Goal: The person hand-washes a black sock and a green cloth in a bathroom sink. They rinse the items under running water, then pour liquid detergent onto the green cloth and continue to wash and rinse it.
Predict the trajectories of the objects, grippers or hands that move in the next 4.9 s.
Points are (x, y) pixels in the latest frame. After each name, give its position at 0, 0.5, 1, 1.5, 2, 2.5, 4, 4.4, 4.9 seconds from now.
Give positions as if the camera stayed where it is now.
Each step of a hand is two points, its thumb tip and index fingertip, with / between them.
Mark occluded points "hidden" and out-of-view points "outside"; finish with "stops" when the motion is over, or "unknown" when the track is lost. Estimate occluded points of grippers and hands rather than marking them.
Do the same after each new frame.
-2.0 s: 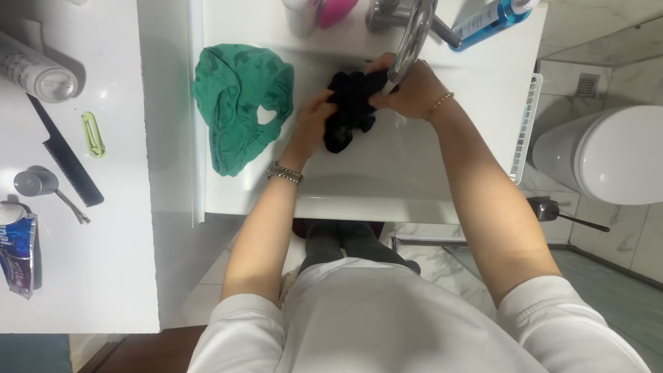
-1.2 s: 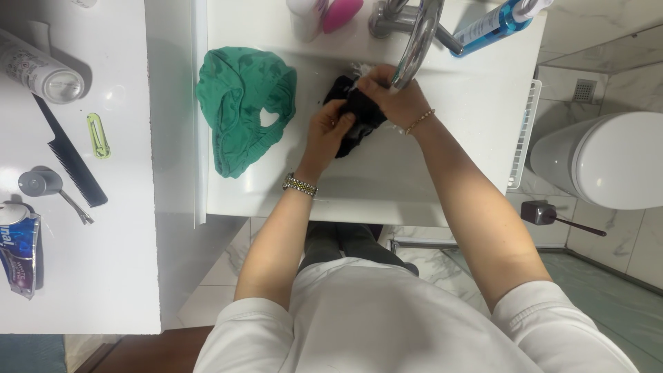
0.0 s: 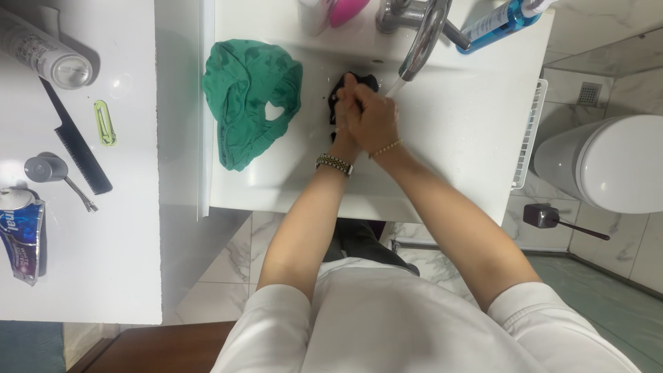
black sock: (375, 106) (382, 109) (477, 102) (443, 90) (375, 107) (455, 85) (373, 131) (392, 109) (375, 99)
black sock: (338, 95) (338, 95) (350, 98) (341, 137) (338, 155) stops
left hand: (352, 82)/(362, 91) (374, 69)/(391, 86) (366, 113)/(365, 113) (351, 136)/(347, 143) (363, 135)/(336, 71) (429, 111)/(423, 94) (374, 87)/(376, 100) (394, 85)/(383, 93) (367, 74)/(372, 75)
right hand: (347, 93)/(350, 105) (391, 73)/(393, 70) (527, 66)/(523, 48) (483, 55)/(476, 48) (359, 82)/(365, 74) (500, 43)/(506, 35) (369, 77)/(381, 90) (402, 86)/(393, 86) (383, 78)/(376, 85)

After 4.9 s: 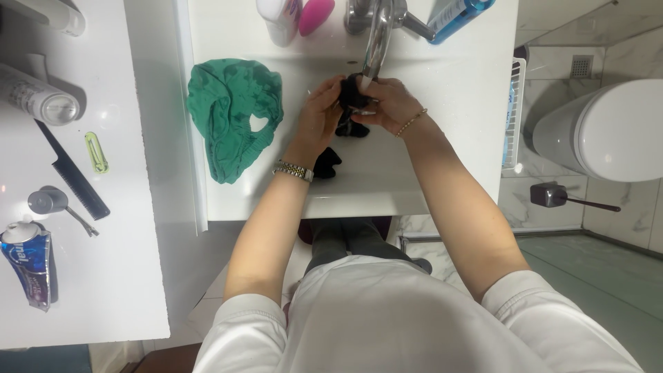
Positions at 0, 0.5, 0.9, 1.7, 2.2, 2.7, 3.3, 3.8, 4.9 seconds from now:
black sock: (353, 98) (348, 105) (375, 97) (354, 98) (403, 96) (408, 121) (402, 95) (409, 71) (375, 100)
left hand: (340, 76)/(346, 76) (337, 97)/(322, 96) (357, 83)/(352, 83) (335, 87)/(339, 90) (374, 124)/(356, 106) (420, 126)/(415, 114) (385, 74)/(392, 88) (391, 79)/(391, 84) (341, 71)/(334, 73)
right hand: (357, 78)/(354, 86) (356, 95)/(370, 92) (378, 105)/(380, 81) (371, 94)/(373, 85) (422, 100)/(421, 84) (421, 99)/(406, 105) (389, 83)/(399, 96) (398, 67)/(403, 80) (402, 72)/(392, 98)

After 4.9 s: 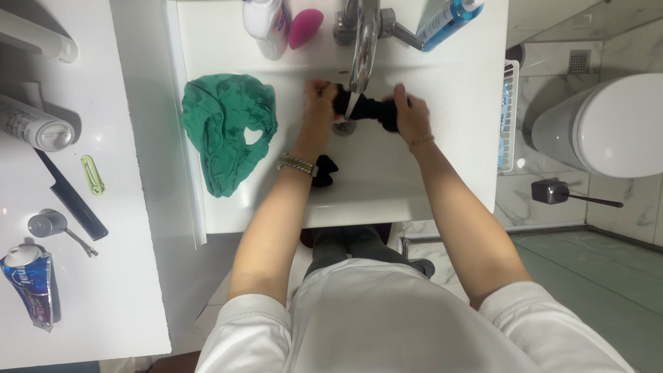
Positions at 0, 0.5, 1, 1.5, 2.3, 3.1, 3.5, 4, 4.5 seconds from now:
black sock: (368, 109) (346, 119) (343, 121) (348, 122) (332, 108) (344, 123) (347, 130) (376, 127) (443, 122)
left hand: (333, 81)/(326, 83) (350, 86)/(337, 82) (321, 79)/(317, 98) (348, 96)/(350, 104) (307, 89)/(307, 82) (340, 113)/(349, 112) (328, 93)/(332, 110) (385, 106)/(386, 116) (443, 107)/(423, 137)
right hand: (393, 80)/(385, 105) (360, 128)/(353, 102) (357, 114)/(359, 108) (343, 158)/(331, 137) (372, 106)/(367, 103) (365, 93)/(370, 99) (358, 101)/(361, 98) (381, 96)/(383, 114) (449, 96)/(440, 96)

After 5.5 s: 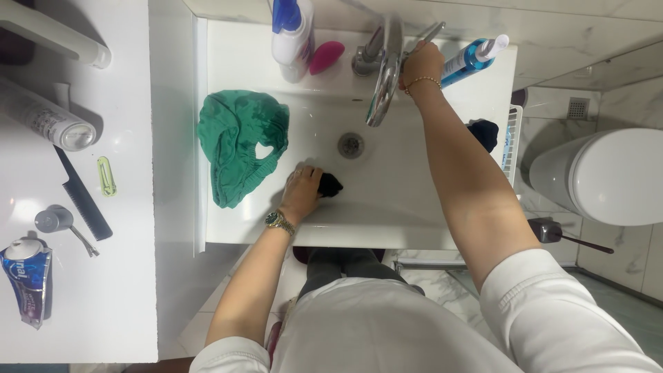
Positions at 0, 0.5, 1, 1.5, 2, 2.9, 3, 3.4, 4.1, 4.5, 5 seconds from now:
black sock: (325, 184) (355, 140) (369, 142) (382, 144) (377, 139) (355, 162) (350, 163) (339, 157) (414, 137) (523, 110) (399, 153)
left hand: (316, 191)/(319, 171) (348, 144)/(347, 116) (353, 134)/(354, 129) (380, 128)/(359, 140) (318, 156)/(321, 150) (349, 158)/(349, 164) (343, 158)/(342, 156) (331, 133)/(343, 126) (377, 150)/(373, 144) (388, 131)/(387, 127) (359, 125)/(357, 129)
right hand: (417, 45)/(412, 59) (359, 112)/(357, 116) (338, 128)/(350, 130) (402, 97)/(399, 109) (413, 127)/(415, 98) (381, 103)/(385, 111) (370, 99)/(372, 110) (353, 134)/(360, 117) (473, 109)/(473, 105) (639, 88)/(645, 108) (459, 130)/(470, 114)

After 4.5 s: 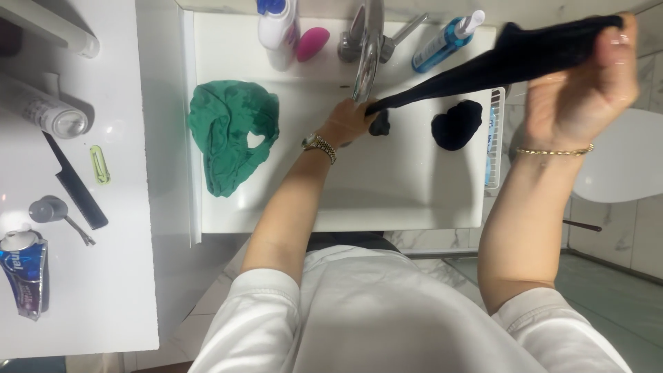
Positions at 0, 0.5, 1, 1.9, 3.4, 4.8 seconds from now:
black sock: (497, 64) (387, 124) (349, 123) (396, 112) (355, 121) (361, 117)
left hand: (377, 113)/(375, 110) (348, 108)/(346, 112) (346, 132)/(337, 111) (349, 150)/(334, 132) (327, 97)/(350, 106) (353, 114)/(342, 104)
right hand: (602, 40)/(609, 59) (444, 106)/(453, 89) (373, 100)/(373, 110) (428, 73)/(423, 92) (345, 114)/(357, 101) (383, 110)/(379, 110)

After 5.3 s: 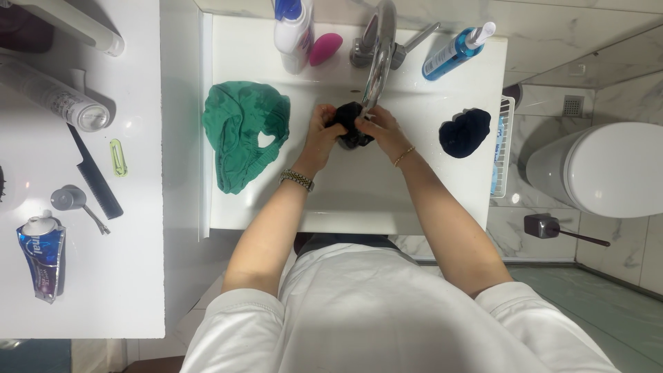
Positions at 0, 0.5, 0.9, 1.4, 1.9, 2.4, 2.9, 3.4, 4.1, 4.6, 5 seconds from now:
black sock: (350, 123) (350, 132) (351, 130) (346, 136) (347, 139) (355, 135) (348, 133) (356, 135) (345, 130) (358, 131) (364, 140)
left hand: (347, 127)/(339, 111) (347, 131)/(341, 130) (344, 119)/(344, 114) (338, 126)/(334, 111) (337, 124)/(333, 109) (363, 128)/(352, 114) (329, 130)/(332, 110) (346, 135)/(342, 124) (325, 125)/(326, 114) (362, 115)/(359, 115) (361, 104)/(355, 121)
right hand: (353, 116)/(362, 107) (364, 110)/(361, 113) (371, 131)/(375, 120) (358, 137)/(362, 120) (356, 128)/(369, 110) (375, 134)/(382, 116) (347, 139)/(355, 119) (371, 134)/(380, 113) (342, 135)/(351, 114) (377, 130)/(376, 131) (372, 150)/(365, 128)

